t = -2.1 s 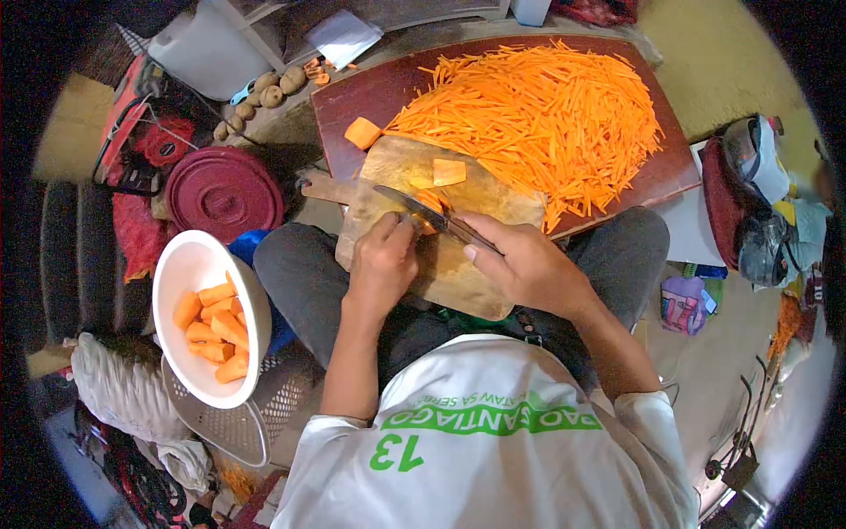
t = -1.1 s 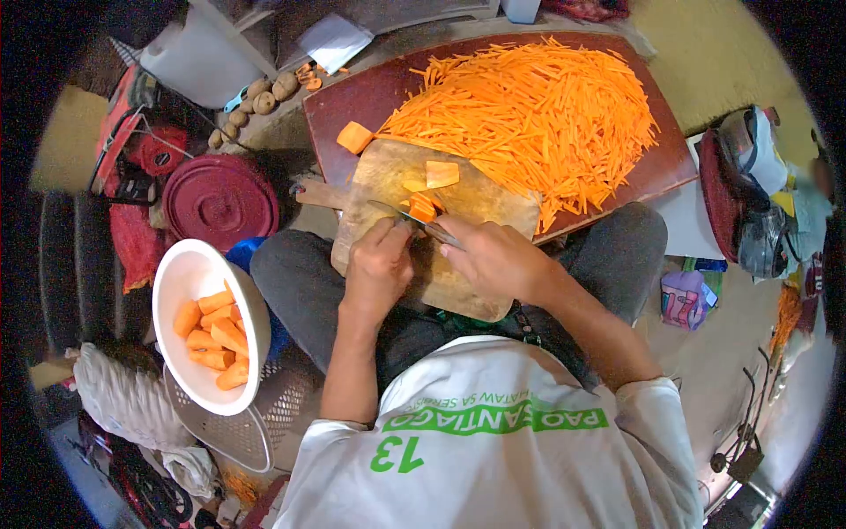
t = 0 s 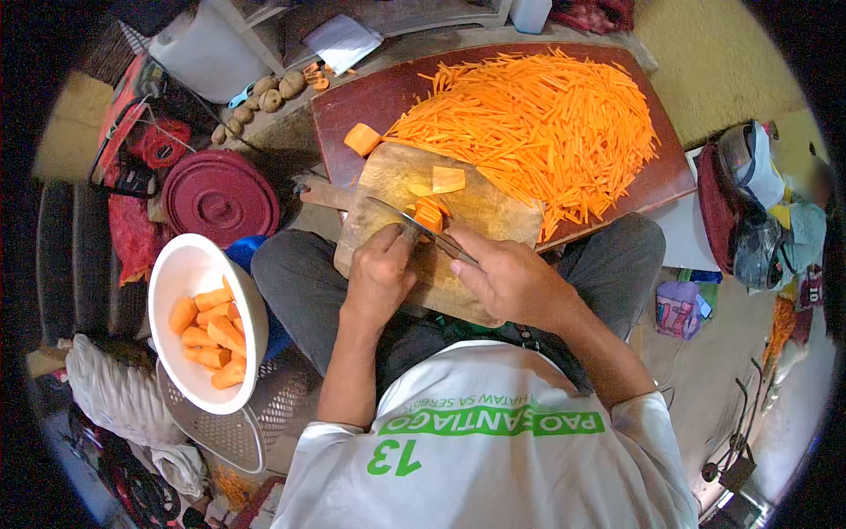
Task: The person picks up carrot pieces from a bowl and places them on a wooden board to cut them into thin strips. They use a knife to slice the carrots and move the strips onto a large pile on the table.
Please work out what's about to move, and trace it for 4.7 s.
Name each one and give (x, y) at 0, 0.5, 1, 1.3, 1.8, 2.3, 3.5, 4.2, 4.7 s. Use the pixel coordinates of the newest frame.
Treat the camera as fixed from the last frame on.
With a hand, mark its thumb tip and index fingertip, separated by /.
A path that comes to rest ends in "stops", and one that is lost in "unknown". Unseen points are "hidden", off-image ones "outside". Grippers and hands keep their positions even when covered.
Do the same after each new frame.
cleaver with wooden handle: (426, 230) (430, 234) (492, 189) (498, 210) (482, 219) (478, 209) (495, 211) (505, 182) (504, 183)
sliced carrot chunk: (427, 217) (429, 217) (433, 218) (436, 220) (442, 219) (433, 223) (430, 173) (410, 168) (418, 172)
left hand: (405, 263)/(412, 233) (405, 254)/(409, 239) (422, 240)/(412, 218) (445, 239)/(428, 196) (454, 225)/(443, 193) (442, 228)/(430, 215) (436, 174)/(423, 162) (412, 185)/(396, 150) (416, 224)/(409, 157)
right hand: (455, 266)/(448, 233) (461, 264)/(456, 242) (520, 212)/(501, 199) (517, 229)/(502, 223) (503, 237)/(482, 228) (502, 234)/(486, 223) (513, 224)/(499, 215) (534, 199)/(520, 185) (531, 199)/(518, 183)

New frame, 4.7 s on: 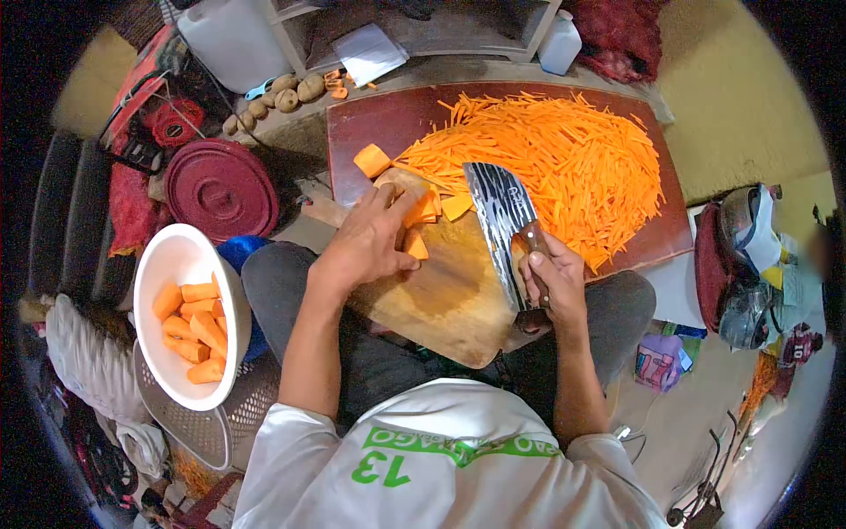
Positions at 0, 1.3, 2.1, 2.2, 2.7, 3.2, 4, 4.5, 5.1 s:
cleaver with wooden handle: (508, 230) (503, 230) (500, 230) (500, 233) (512, 266) (481, 301) (463, 291) (462, 296) (446, 288)
flat carrot slice: (415, 246) (413, 220) (410, 220) (410, 220) (424, 242) (439, 265) (442, 273) (439, 272) (436, 269)
left hand: (414, 258)/(418, 190) (409, 216)/(412, 184) (410, 233)/(410, 177) (408, 230)/(408, 177) (427, 278)/(432, 262) (433, 300)/(442, 280) (432, 298)/(440, 277) stops
right hand: (532, 250)/(521, 231) (528, 251)/(518, 231) (527, 251)/(517, 232) (524, 253)/(514, 233) (527, 299)/(523, 268) (499, 347)/(494, 317) (486, 334)/(489, 308) (485, 342)/(483, 310) (469, 329)/(467, 295)

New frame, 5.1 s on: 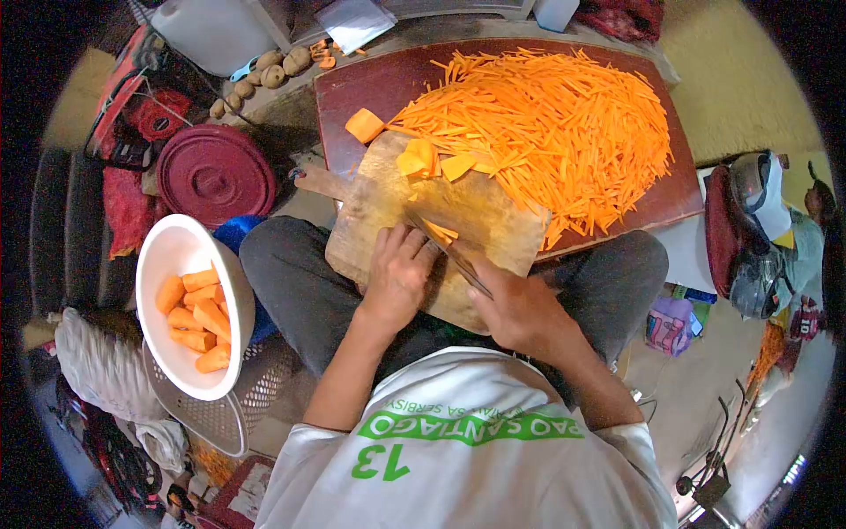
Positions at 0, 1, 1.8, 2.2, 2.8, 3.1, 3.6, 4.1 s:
left hand: (431, 265)/(439, 240) (427, 265)/(434, 243) (426, 268)/(427, 247) (427, 272)/(426, 251) (428, 276)/(427, 252) (426, 275)/(425, 251) (428, 278)/(426, 250) (422, 273)/(420, 253)
right hand: (477, 295)/(473, 259) (470, 287)/(468, 257) (472, 292)/(468, 261) (469, 293)/(464, 260) (464, 295)/(461, 266) (474, 303)/(472, 276) (462, 292)/(458, 264) (467, 287)/(465, 259)

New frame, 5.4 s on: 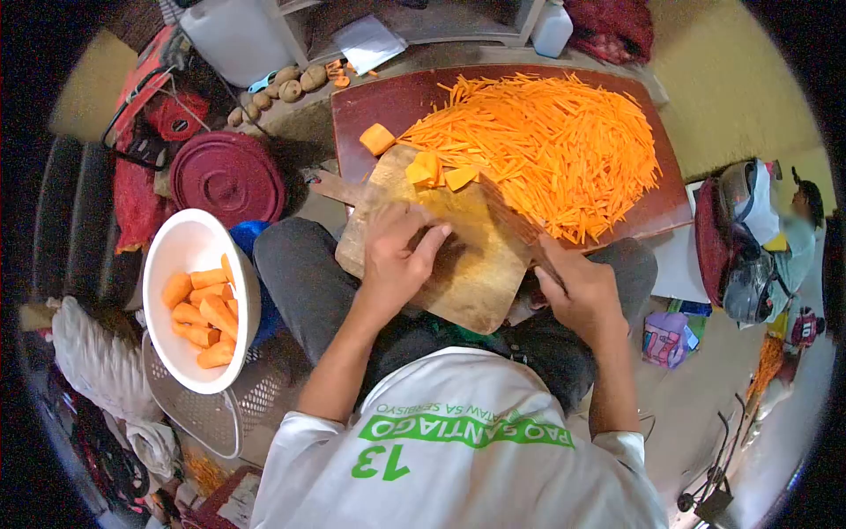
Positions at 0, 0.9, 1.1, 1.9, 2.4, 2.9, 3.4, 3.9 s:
cleaver with wooden handle: (520, 233) (534, 244) (522, 248) (499, 255) (468, 268) (455, 254) (456, 257) (460, 269)
flat carrot slice: (460, 177) (460, 177) (460, 178) (442, 246) (444, 247) (439, 238) (444, 242) (443, 245)
left hand: (447, 241)/(437, 229) (424, 158)/(417, 144) (439, 184)/(438, 170) (444, 262)/(439, 252) (440, 282)/(449, 255) (442, 274)/(449, 255) stops
right hand: (544, 273)/(548, 239) (546, 286)/(552, 254) (536, 294)/(542, 260) (516, 295)/(514, 262) (489, 310)/(490, 279) (479, 294)/(480, 267) (478, 296)/(482, 265) (481, 309)/(484, 286)

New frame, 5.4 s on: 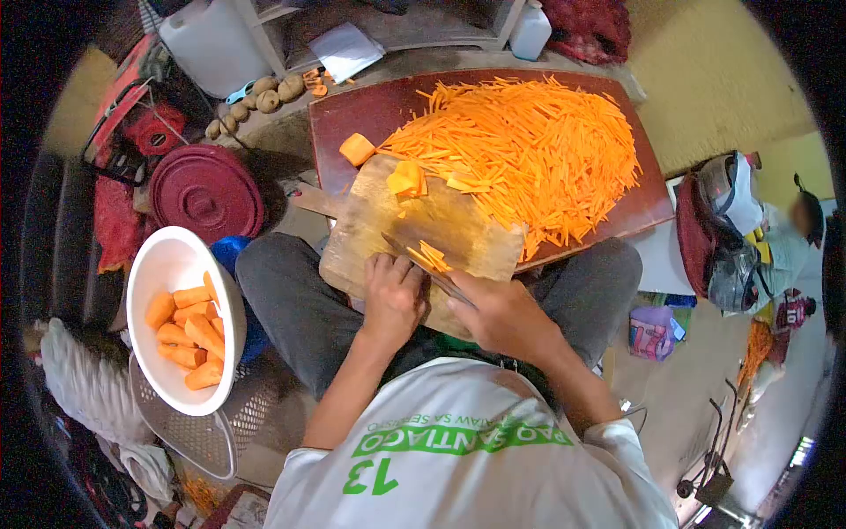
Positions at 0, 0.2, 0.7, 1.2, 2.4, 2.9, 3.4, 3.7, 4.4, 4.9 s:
cleaver with wooden handle: (428, 271) (433, 276) (424, 267) (420, 262) (505, 211) (498, 238) (503, 236) (493, 242) (486, 261) (464, 274)
flat carrot slice: (427, 257) (429, 259) (427, 256) (427, 253) (481, 207) hidden hidden hidden hidden hidden
flat carrot slice: hidden hidden hidden hidden hidden hidden hidden (399, 178) (422, 228) hidden
left hand: (419, 290)/(421, 270) (420, 293)/(423, 272) (421, 289)/(424, 269) (418, 293)/(420, 272) (411, 276)/(407, 273) (480, 223)/(469, 205) (459, 179)/(451, 167) (408, 188)/(400, 163) (430, 235)/(418, 220) (424, 279)/(433, 255)
right hand: (455, 304)/(451, 277) (460, 315)/(457, 288) (456, 305)/(450, 277) (447, 294)/(444, 271) (526, 240)/(524, 217) (515, 281)/(515, 246) (521, 279)/(526, 249) (518, 293)/(519, 267) (509, 303)/(507, 278) (487, 313)/(484, 285)

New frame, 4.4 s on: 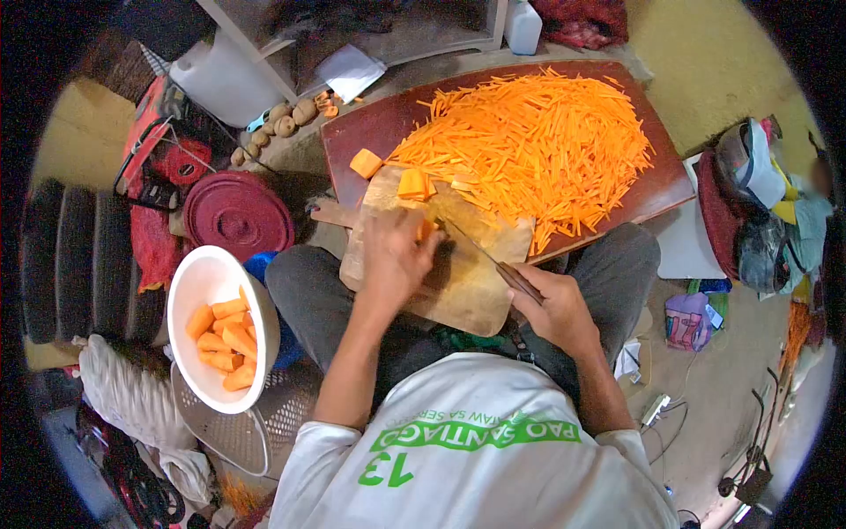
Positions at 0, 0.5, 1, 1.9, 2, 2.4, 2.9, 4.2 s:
cleaver with wooden handle: (486, 255) (467, 270) (451, 260) (451, 272) (443, 267) (440, 267) (448, 274) (513, 220)
flat carrot slice: (424, 230) hidden hidden (436, 255) (434, 252) (432, 250) (433, 251) hidden
left hand: (434, 236)/(420, 223) (434, 278)/(439, 254) (434, 275)/(437, 257) (422, 274)/(428, 255) (425, 275)/(430, 255) (428, 283)/(429, 261) (428, 287)/(425, 263) (398, 220)/(397, 205)
right hand: (512, 295)/(510, 271) (491, 306)/(487, 279) (477, 297)/(473, 263) (476, 314)/(473, 285) (470, 302)/(466, 272) (465, 300)/(462, 272) (472, 314)/(468, 279) (535, 256)/(534, 227)

